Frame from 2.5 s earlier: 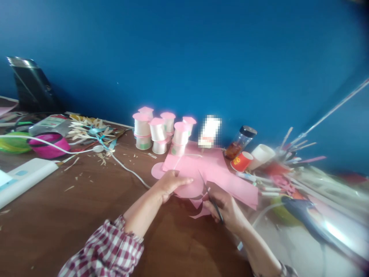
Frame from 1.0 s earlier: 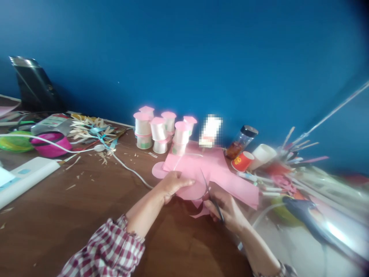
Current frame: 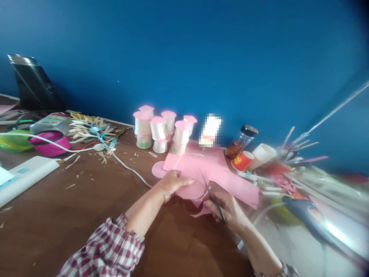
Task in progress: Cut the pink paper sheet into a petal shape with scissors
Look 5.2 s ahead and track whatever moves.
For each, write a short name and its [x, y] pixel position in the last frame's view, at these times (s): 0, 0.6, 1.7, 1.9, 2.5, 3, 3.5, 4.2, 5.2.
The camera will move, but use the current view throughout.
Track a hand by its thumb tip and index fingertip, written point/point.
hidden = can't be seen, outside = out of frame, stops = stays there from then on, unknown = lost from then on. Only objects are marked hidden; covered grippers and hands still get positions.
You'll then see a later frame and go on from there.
small pink paper piece: [191, 181] [191, 182] [191, 184] [191, 184] [191, 184] [191, 184] [199, 168] [201, 167] [198, 170]
left hand: [194, 180]/[193, 179] [195, 181]/[193, 180] [195, 183]/[193, 182] [196, 183]/[193, 181] [195, 183]/[193, 182] [195, 183]/[193, 182] [194, 167]/[194, 174] [208, 173]/[205, 178] [209, 177]/[207, 180]
right hand: [206, 201]/[207, 204] [206, 202]/[207, 206] [207, 203]/[206, 205] [207, 202]/[206, 205] [208, 203]/[207, 206] [208, 203]/[207, 206] [209, 190]/[207, 196] [206, 194]/[204, 192] [206, 195]/[205, 194]

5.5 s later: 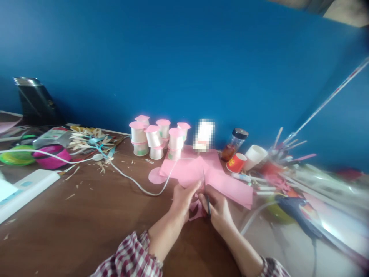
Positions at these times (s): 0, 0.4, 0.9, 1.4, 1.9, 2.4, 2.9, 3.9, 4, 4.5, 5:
left hand: [202, 181]/[201, 184] [203, 181]/[200, 183] [202, 181]/[198, 185] [202, 182]/[198, 188] [202, 183]/[198, 187] [198, 180]/[195, 182] [200, 181]/[197, 183] [199, 181]/[197, 182] [199, 181]/[196, 182] [197, 178]/[193, 180] [200, 180]/[196, 182]
right hand: [199, 197]/[198, 197] [199, 197]/[199, 200] [199, 197]/[198, 201] [199, 197]/[198, 198] [200, 197]/[201, 200] [199, 198]/[200, 202] [198, 198]/[199, 201] [199, 198]/[205, 206] [199, 198]/[205, 206] [199, 198]/[204, 206] [199, 199]/[197, 197]

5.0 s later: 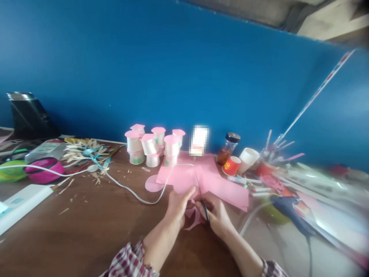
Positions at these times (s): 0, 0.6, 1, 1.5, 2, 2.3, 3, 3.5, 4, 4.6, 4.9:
left hand: [196, 186]/[192, 188] [196, 186]/[191, 187] [197, 185]/[192, 187] [196, 185]/[193, 186] [196, 186]/[193, 187] [197, 186]/[193, 186] [196, 186]/[193, 186] [193, 183]/[190, 184] [194, 185]/[191, 185] [198, 189]/[194, 188] [201, 191]/[196, 189]
right hand: [195, 205]/[194, 202] [196, 204]/[194, 205] [196, 204]/[201, 211] [196, 204]/[202, 211] [197, 203]/[200, 210] [197, 203]/[196, 204] [197, 203]/[198, 208] [196, 206]/[197, 209] [197, 206]/[197, 208] [200, 204]/[201, 207] [202, 201]/[203, 207]

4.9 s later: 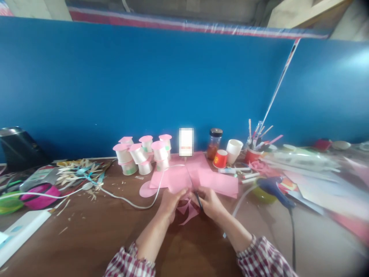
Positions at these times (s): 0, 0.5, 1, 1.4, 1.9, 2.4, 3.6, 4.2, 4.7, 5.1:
black-handled scissors: [196, 195] [197, 193] [203, 184] [206, 183] [201, 184] [191, 199] [180, 219] [180, 220] [182, 216] [183, 212]
small pink paper piece: [179, 180] [180, 180] [185, 181] [187, 187] [177, 187] [161, 199] [161, 199] [162, 198] [166, 197] [166, 195]
left hand: [188, 187]/[186, 186] [191, 190]/[189, 187] [192, 193]/[191, 191] [194, 196]/[193, 192] [187, 197]/[186, 191] [172, 207]/[172, 201] [170, 204]/[171, 201] [170, 203]/[171, 204] [173, 203]/[174, 200] [175, 203]/[176, 198]
right hand: [188, 195]/[192, 201] [190, 193]/[194, 200] [195, 186]/[195, 185] [197, 186]/[199, 181] [194, 187]/[195, 183] [184, 197]/[183, 194] [174, 218]/[173, 216] [173, 221]/[173, 221] [175, 217]/[175, 216] [175, 214]/[175, 211]

